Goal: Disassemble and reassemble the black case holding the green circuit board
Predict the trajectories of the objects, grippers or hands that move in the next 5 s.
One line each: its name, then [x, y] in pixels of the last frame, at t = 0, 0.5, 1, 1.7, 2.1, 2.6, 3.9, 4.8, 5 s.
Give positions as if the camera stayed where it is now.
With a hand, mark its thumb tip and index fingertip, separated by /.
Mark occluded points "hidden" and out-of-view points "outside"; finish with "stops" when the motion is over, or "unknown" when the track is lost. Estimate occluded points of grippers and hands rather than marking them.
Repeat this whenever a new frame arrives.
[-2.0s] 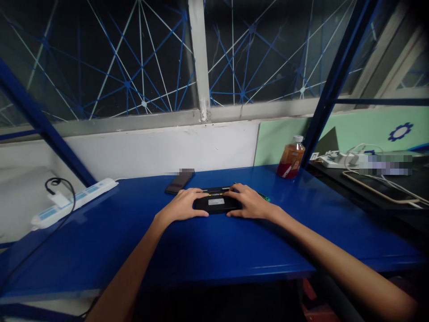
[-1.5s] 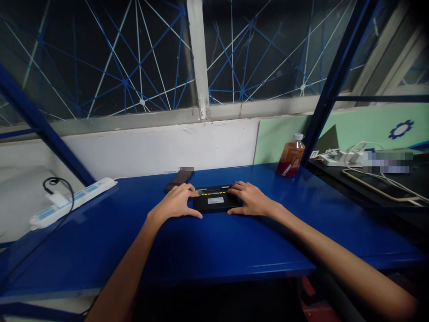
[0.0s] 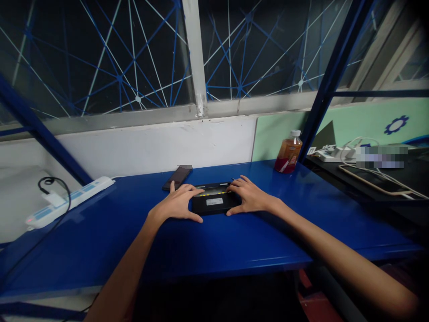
green and black screwdriver: hidden hidden hidden hidden hidden hidden [251, 185] [247, 168] [246, 171]
left hand: [202, 221]/[204, 192] [202, 224]/[204, 197] [198, 227]/[204, 200] [202, 197]/[202, 191] [202, 193]/[204, 190] [202, 200]/[202, 203] [201, 197]/[203, 200] [202, 198]/[196, 205] [202, 198]/[196, 205]
right hand: [229, 216]/[226, 192] [230, 220]/[226, 194] [231, 219]/[227, 198] [227, 196]/[226, 188] [228, 192]/[226, 190] [227, 198]/[228, 200] [248, 186]/[254, 187] [246, 171]/[247, 167] [245, 173]/[246, 169]

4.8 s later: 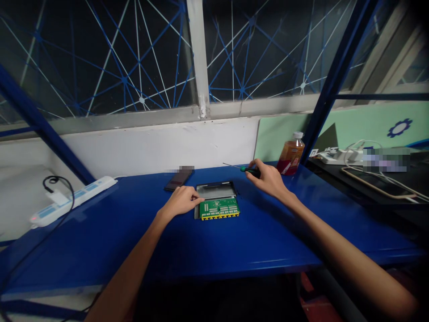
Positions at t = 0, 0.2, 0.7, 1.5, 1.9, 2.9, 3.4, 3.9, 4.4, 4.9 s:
green and black screwdriver: [250, 169] [249, 172] [248, 173] [234, 168] [235, 169] [230, 170] [226, 169] [230, 169] stops
left hand: [204, 199]/[198, 205] [204, 198]/[198, 205] [204, 199]/[199, 204] [202, 199]/[202, 201] [202, 198]/[202, 200] [201, 197]/[199, 201] [201, 193]/[203, 192] [227, 187]/[230, 189] [229, 191]/[233, 191] [227, 192]/[231, 191]
right hand: [249, 173]/[249, 168] [248, 175]/[248, 171] [245, 177]/[247, 172] [230, 168]/[235, 169] [230, 172]/[237, 171] [229, 176]/[225, 162] [225, 176]/[222, 155] [232, 175]/[231, 150] [227, 178]/[227, 159] [224, 177]/[227, 157]

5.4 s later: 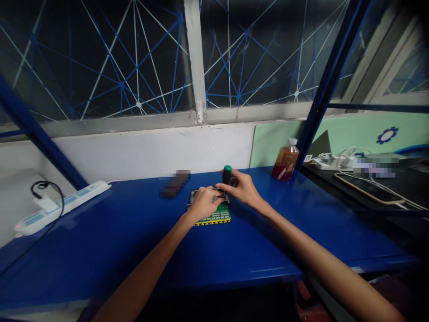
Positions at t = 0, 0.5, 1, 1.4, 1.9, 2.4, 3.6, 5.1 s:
green and black screwdriver: [227, 177] [226, 178] [222, 179] [224, 178] [226, 179] [225, 178] [236, 166] [238, 170]
right hand: [218, 186]/[220, 174] [218, 186]/[219, 177] [217, 186]/[222, 186] [219, 187]/[219, 184] [218, 186]/[219, 183] [219, 184]/[221, 177] [229, 171]/[229, 168] [233, 174]/[242, 177]

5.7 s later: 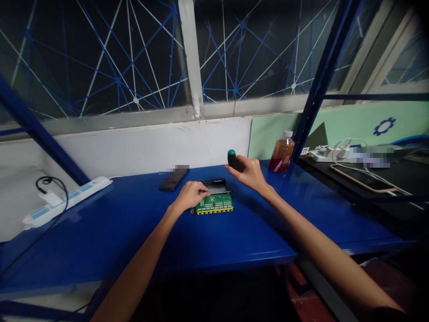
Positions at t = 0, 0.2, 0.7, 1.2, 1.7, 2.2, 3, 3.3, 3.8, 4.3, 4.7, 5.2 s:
green and black screwdriver: [233, 162] [232, 162] [218, 172] [215, 176] stops
left hand: [210, 193]/[211, 194] [210, 193]/[210, 194] [214, 199]/[219, 198] [214, 201]/[217, 201] stops
right hand: [227, 166]/[236, 170] [226, 167]/[234, 171] [212, 182]/[218, 183] [211, 185]/[218, 186] [210, 185]/[218, 186] [210, 186]/[219, 187] [210, 188]/[216, 188] [211, 185]/[218, 183] [212, 185]/[213, 177] [211, 188]/[210, 174] [212, 189]/[211, 179] [210, 190]/[209, 178]

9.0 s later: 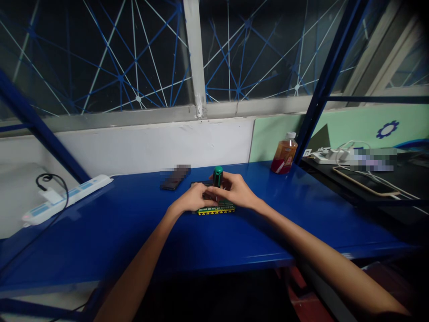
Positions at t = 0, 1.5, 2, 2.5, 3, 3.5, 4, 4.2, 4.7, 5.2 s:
green and black screwdriver: [218, 178] [219, 178] [219, 178] [219, 177] [219, 178] [219, 178] [220, 177] [222, 174] [229, 168] [254, 151]
left hand: [218, 205]/[216, 204] [218, 204]/[216, 202] [218, 205]/[218, 204] [218, 204]/[218, 203] [219, 205]/[218, 203] [218, 203]/[217, 202] [218, 202]/[219, 200] [218, 201]/[218, 200] [216, 196]/[217, 196] [238, 191]/[242, 190]
right hand: [211, 189]/[211, 181] [211, 189]/[211, 182] [211, 189]/[211, 182] [211, 189]/[211, 182] [211, 189]/[210, 181] [211, 189]/[210, 181] [211, 188]/[211, 180] [213, 184]/[213, 177] [219, 175]/[219, 170] [246, 153]/[246, 151]

